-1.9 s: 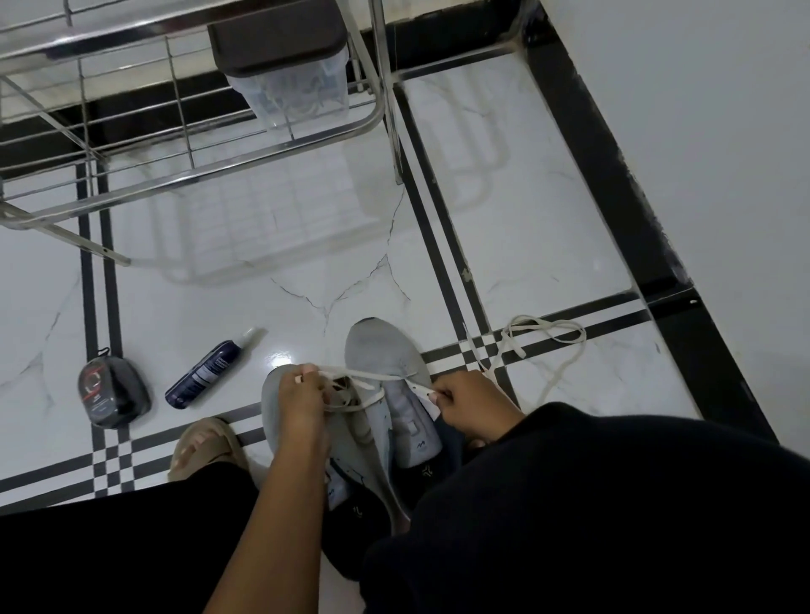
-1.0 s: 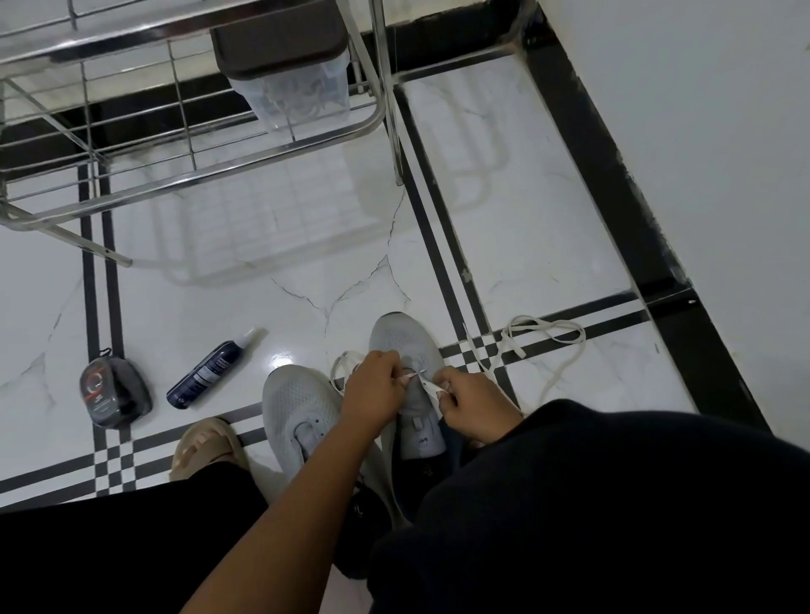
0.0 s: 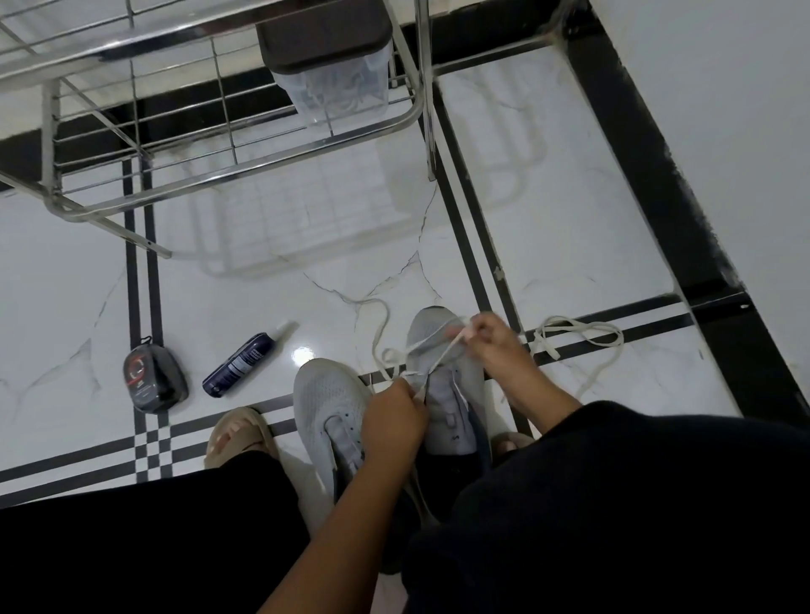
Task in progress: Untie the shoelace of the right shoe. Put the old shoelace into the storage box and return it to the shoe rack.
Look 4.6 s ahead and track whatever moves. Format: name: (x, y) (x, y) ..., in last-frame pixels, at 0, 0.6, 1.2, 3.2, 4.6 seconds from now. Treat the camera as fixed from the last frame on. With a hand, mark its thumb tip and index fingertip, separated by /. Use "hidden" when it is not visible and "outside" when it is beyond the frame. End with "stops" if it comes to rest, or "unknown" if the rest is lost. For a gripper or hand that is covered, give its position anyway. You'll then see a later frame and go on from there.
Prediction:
grey sneaker: (447, 405) (444, 415) (443, 405) (432, 375) (375, 335)
grey sneaker: (339, 443) (339, 443) (339, 443) (339, 443) (317, 368)
off-white shoelace: (430, 348) (450, 324) (509, 334) (602, 295) (526, 387)
left hand: (413, 390)/(410, 398) (419, 380)/(420, 387) (416, 384)/(415, 393) (378, 380)/(389, 392) (295, 356)/(298, 360)
right hand: (458, 336)/(462, 335) (435, 378)/(437, 370) (516, 285)/(511, 300) (596, 232)/(591, 259) (408, 300)/(399, 289)

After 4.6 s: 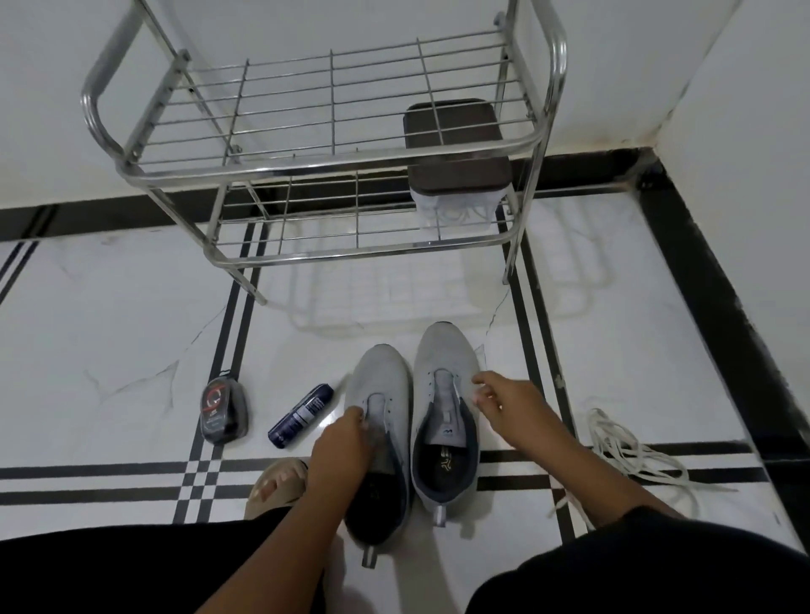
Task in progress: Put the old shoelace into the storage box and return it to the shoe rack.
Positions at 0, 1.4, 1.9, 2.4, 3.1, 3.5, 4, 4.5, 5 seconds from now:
grey sneaker: (444, 418) (586, 410) stops
clear plastic storage box: (461, 205) (474, 382) (518, 420) (495, 422) (558, 436) (555, 432) (511, 400) (463, 368) (554, 433)
dark brown box lid: (457, 146) (520, 345) (591, 398) (597, 463) (709, 491) (709, 491) (709, 491) (709, 491) (713, 486)
bundle of cream shoelaces: hidden (539, 411) (653, 423) (607, 436) (717, 449) (641, 408) (778, 415) (599, 461) (617, 483)
left hand: (361, 420)/(362, 424) (431, 355)/(495, 368) (477, 394)/(516, 405) (444, 417)/(468, 420) (498, 397)/(507, 413) (564, 430)/(506, 377) (505, 386)/(454, 353) (451, 363)/(397, 338) (545, 415)/(498, 378)
right hand: (480, 391)/(471, 378) (523, 380)/(523, 360) (673, 382)/(646, 398) (630, 516)/(635, 509) (602, 431)/(592, 427) (518, 468)/(515, 383) (576, 390)/(581, 376) (531, 453)/(529, 413) (644, 496)/(762, 509)

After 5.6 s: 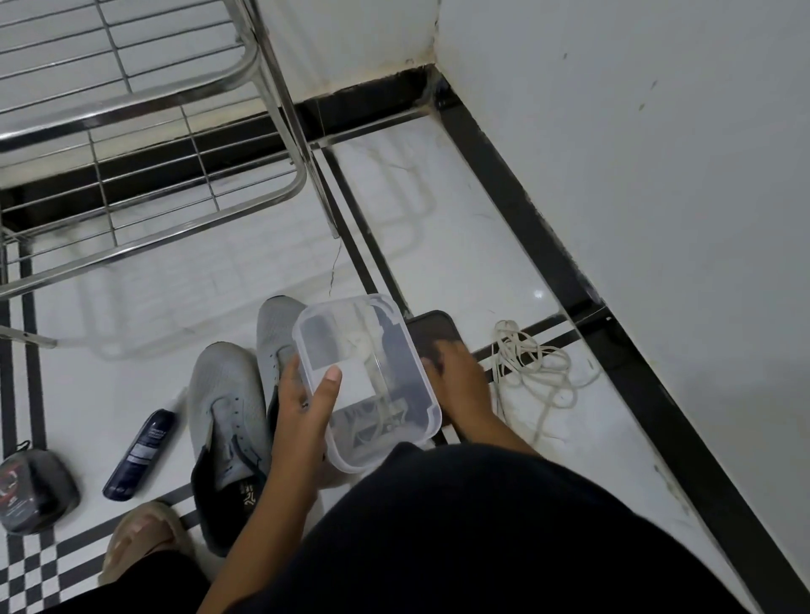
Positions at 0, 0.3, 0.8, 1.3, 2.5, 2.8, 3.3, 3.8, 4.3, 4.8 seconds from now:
off-white shoelace: (529, 365) (518, 353) (498, 322) hidden hidden (290, 383) hidden hidden hidden hidden
off-white shoelace: (538, 373) (523, 366) (497, 331) (363, 396) (315, 399) (321, 392) (299, 414) hidden hidden hidden
clear plastic storage box: (367, 380) (388, 382) (392, 384) (392, 371) (363, 372) (352, 374) (355, 366) (332, 398) (334, 366) (166, 337)
dark brown box lid: (434, 348) (441, 355) (441, 355) (441, 355) (441, 355) (429, 366) (462, 284) (215, 454) hidden hidden
left hand: (334, 373)/(314, 349) (364, 375)/(330, 352) (382, 371)/(330, 345) (371, 375)/(327, 341) (324, 371)/(316, 347) (313, 368)/(295, 349) (312, 363)/(292, 339) (280, 339)/(342, 336) (260, 300)/(289, 304) (17, 300)/(104, 250)
right hand: (427, 359)/(434, 346) (494, 371)/(537, 342) (493, 330)/(487, 322) (383, 388)/(375, 356) (463, 341)/(466, 347) (444, 385)/(476, 362) (521, 302)/(500, 306) (429, 313)/(423, 331) (346, 286)/(345, 276) (99, 195)/(180, 230)

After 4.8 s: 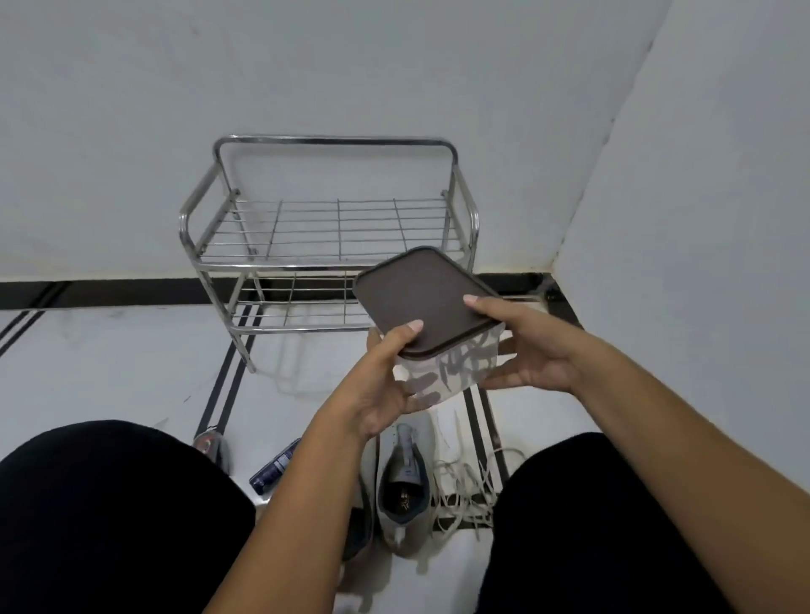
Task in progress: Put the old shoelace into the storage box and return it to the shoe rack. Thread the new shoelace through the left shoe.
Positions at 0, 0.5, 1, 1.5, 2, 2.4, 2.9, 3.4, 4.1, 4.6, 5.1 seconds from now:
grey sneaker: (361, 506) (361, 506) (361, 506) (361, 506) (361, 506) (361, 506) (361, 506) (361, 506) (361, 506) (344, 481) (346, 487)
off-white shoelace: hidden hidden hidden hidden hidden (414, 367) (416, 347) (423, 302) stops
clear plastic storage box: (443, 361) (391, 427) (422, 454) (414, 425) (401, 408) (416, 351) (412, 335) (420, 293) stops
dark brown box lid: (427, 301) (385, 424) (419, 452) (406, 362) (388, 360) (412, 304) (405, 295) (416, 256) (422, 261) stops
bundle of cream shoelaces: (468, 491) (468, 491) (468, 491) (468, 491) (468, 491) (468, 491) (468, 491) (468, 491) (468, 491) (492, 469) (531, 462)
left hand: (425, 329)/(418, 323) (315, 342)/(369, 362) (368, 359)/(402, 374) (389, 370)/(388, 386) (382, 376)/(385, 387) (369, 296)/(392, 320) (368, 301)/(383, 314) (392, 274)/(393, 276) (402, 397)/(405, 402) (394, 495)/(392, 465) (404, 504)/(398, 474)
right hand: (465, 306)/(462, 323) (416, 386)/(408, 367) (425, 340)/(403, 369) (429, 353)/(422, 376) (415, 367)/(419, 383) (438, 322)/(437, 330) (436, 309)/(437, 309) (444, 273)/(446, 269) (459, 388)/(450, 390) (475, 522)/(481, 510) (484, 476)/(481, 468)

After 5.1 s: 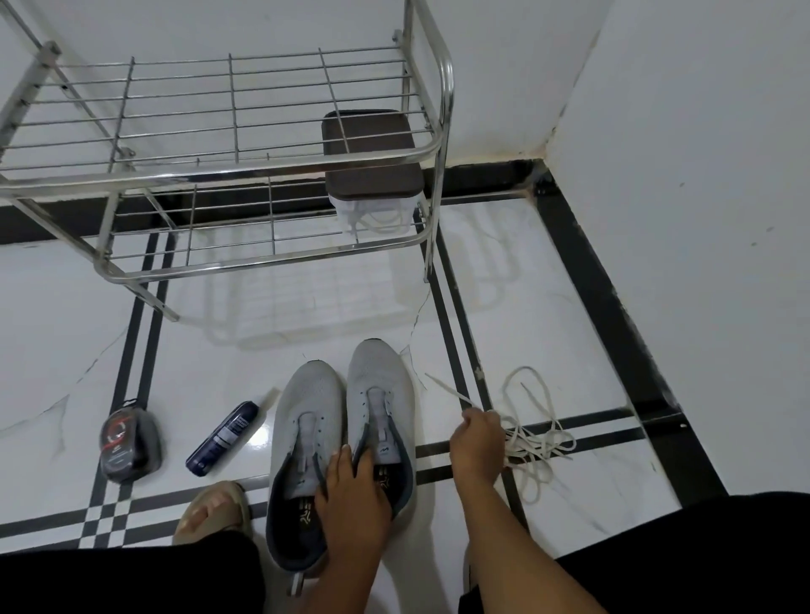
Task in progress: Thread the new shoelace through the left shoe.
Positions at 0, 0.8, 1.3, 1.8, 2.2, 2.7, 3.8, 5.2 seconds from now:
grey sneaker: (305, 458) (312, 451) (329, 479) (337, 494) (342, 500) (352, 515) (361, 531) (361, 537)
bundle of cream shoelaces: (532, 433) (539, 445) (525, 498) (510, 495) (497, 445) (502, 448) stops
left hand: (376, 476)/(367, 438) (351, 487)/(327, 459) (354, 577)/(347, 558) (281, 507)/(287, 505) (299, 482)/(296, 494) (294, 503)/(304, 501) (298, 531)/(315, 532) (304, 529)/(314, 527)
right hand: (468, 423)/(465, 412) (472, 351)/(464, 347) (392, 429)/(384, 432) (328, 351)/(325, 345) (310, 480)/(307, 478) (345, 466)/(337, 468) (328, 528)/(327, 526) (329, 533)/(327, 528)

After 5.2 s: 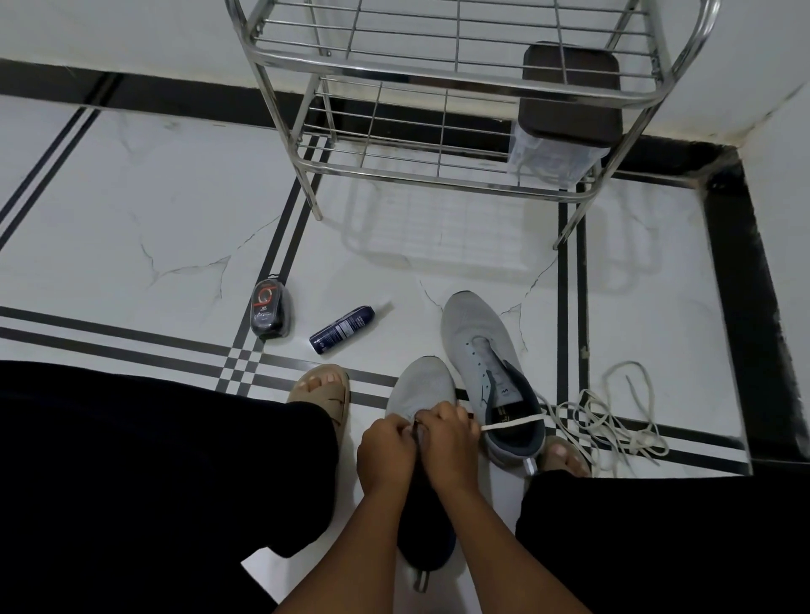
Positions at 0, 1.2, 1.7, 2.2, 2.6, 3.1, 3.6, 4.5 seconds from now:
bundle of cream shoelaces: (605, 425) (605, 434) (593, 423) (589, 425) (591, 426) (583, 420) (578, 417) (589, 420)
left hand: (401, 423)/(407, 426) (384, 313)/(382, 326) (423, 414)/(420, 415) (308, 351)/(303, 352) (367, 399)/(352, 368) (409, 409)/(410, 415) (403, 415)/(393, 414) (420, 437)/(406, 431)
right hand: (416, 437)/(417, 432) (457, 455)/(463, 451) (457, 459)/(462, 452) (460, 473)/(467, 461) (462, 472)/(466, 459) (458, 470)/(465, 458) (459, 468)/(467, 457) (464, 417)/(460, 420)

